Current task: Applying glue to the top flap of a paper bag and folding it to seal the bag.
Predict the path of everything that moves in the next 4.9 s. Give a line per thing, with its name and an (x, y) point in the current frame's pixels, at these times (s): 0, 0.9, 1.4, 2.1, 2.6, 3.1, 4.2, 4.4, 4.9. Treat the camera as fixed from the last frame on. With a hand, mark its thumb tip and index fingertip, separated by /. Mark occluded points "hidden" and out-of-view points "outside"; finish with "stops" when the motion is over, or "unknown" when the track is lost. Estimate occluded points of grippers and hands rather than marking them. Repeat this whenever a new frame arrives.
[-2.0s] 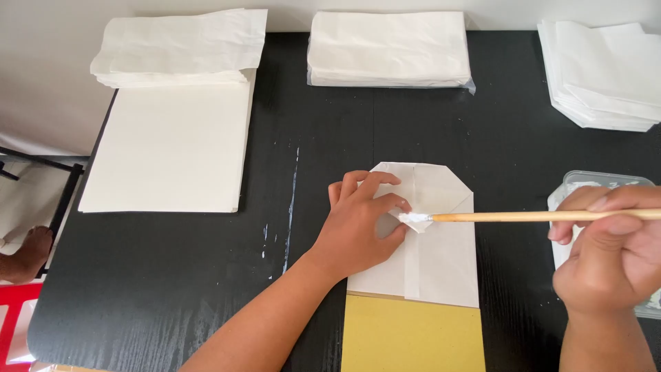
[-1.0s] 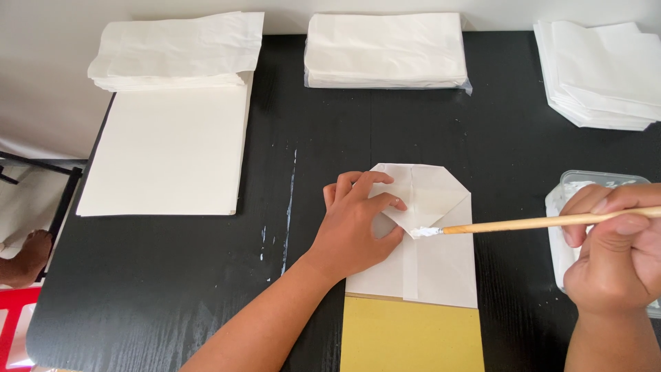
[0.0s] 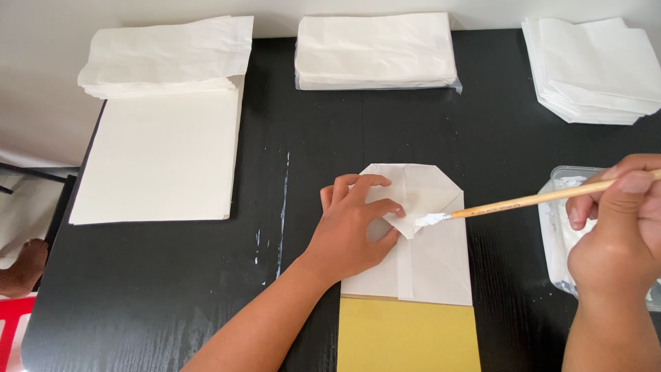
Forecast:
wooden glue brush: (547, 196) (550, 199) (551, 197) (552, 191) (556, 183) (556, 184) (558, 188) stops
right hand: (640, 169)/(608, 183) (634, 170)/(608, 184) (620, 174)/(597, 184) (623, 151)/(609, 170) (607, 146)/(603, 160) (610, 148)/(605, 161) (628, 150)/(612, 170) (634, 151)/(617, 170) (642, 152)/(625, 168)

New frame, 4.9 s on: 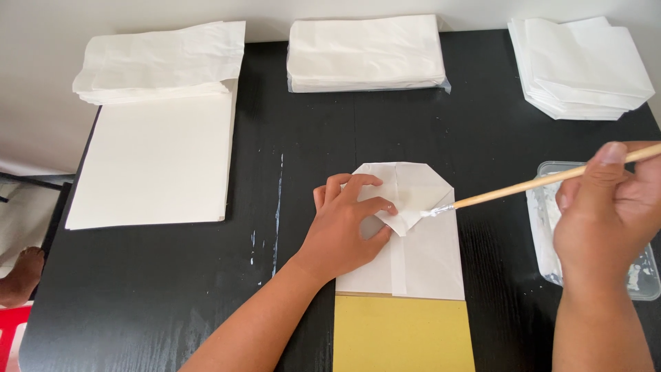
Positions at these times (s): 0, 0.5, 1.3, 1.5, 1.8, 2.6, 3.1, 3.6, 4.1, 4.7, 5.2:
wooden glue brush: (547, 180) (582, 219) (642, 286) stops
left hand: (389, 228)/(392, 219) (386, 230)/(387, 206) (380, 233)/(383, 199) (372, 234)/(380, 203) (366, 230)/(372, 196) (356, 223)/(362, 184) (358, 221)/(359, 184) (355, 217)/(358, 183) (355, 215)/(359, 183) (355, 216)/(370, 203) (362, 217)/(371, 203)

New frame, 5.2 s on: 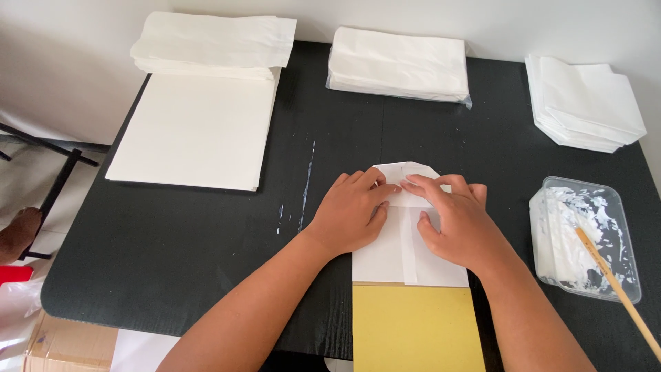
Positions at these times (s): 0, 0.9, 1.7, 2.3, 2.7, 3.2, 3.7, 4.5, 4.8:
left hand: (383, 205)/(392, 195) (387, 210)/(396, 188) (385, 221)/(392, 196) (377, 225)/(379, 178) (376, 225)/(378, 165) (378, 226)/(379, 169) (363, 176)/(339, 142) (337, 189)/(331, 179) (336, 207)/(340, 193)
right hand: (426, 219)/(407, 183) (458, 230)/(432, 208) (433, 220)/(409, 178) (418, 227)/(393, 181) (416, 224)/(396, 179) (435, 212)/(421, 170) (401, 222)/(406, 175) (412, 224)/(415, 179) (413, 225)/(414, 179)

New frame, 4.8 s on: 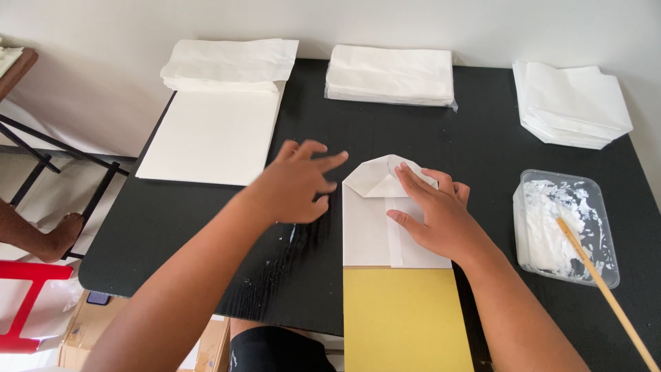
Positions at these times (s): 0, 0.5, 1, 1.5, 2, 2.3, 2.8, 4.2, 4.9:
left hand: (324, 193)/(331, 183) (375, 195)/(375, 187) (376, 203)/(378, 189) (376, 205)/(380, 188) (385, 209)/(387, 184) (384, 208)/(387, 183) (385, 209)/(387, 186) (384, 208)/(382, 180) (381, 211)/(384, 180)
right hand: (394, 211)/(397, 170) (394, 209)/(391, 173) (396, 200)/(396, 166) (410, 198)/(405, 166) (415, 216)/(409, 184) (415, 209)/(409, 179) (418, 203)/(415, 176) (399, 198)/(402, 185) (416, 183)/(426, 161)

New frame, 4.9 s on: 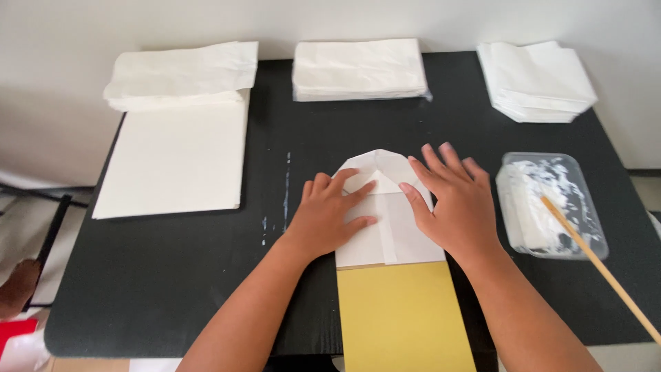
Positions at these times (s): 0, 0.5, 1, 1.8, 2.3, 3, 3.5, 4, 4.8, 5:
wooden glue brush: (596, 261) (596, 261) (623, 265) outside outside outside outside outside outside outside
white paper bag: (386, 210) (391, 218) stops
right hand: (405, 187)/(411, 163) outside (634, 282)/(617, 278) outside outside outside outside outside outside (644, 151)/(650, 153)

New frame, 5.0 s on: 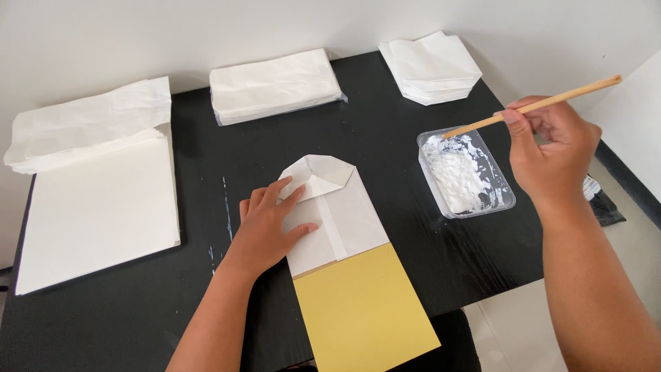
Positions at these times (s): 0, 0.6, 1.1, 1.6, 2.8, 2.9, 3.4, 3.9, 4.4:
wooden glue brush: (524, 110) (543, 113) (571, 135) (552, 106) (381, 135) (376, 137) (363, 157) (365, 159) (370, 162)
left hand: (313, 226)/(302, 190) (312, 226)/(302, 191) (313, 227)/(303, 191) (315, 232)/(305, 189) (319, 217)/(293, 180) (318, 217)/(291, 179) (320, 220)/(285, 184) (321, 220)/(283, 192) (321, 219)/(284, 192)
right hand: (506, 108)/(512, 109) (536, 105)/(535, 111) (588, 117)/(585, 121) (623, 84)/(603, 85) (398, 117)/(404, 123) (391, 121)/(399, 125) (364, 152)/(377, 148) (363, 156)/(376, 153) (364, 159)/(376, 156)

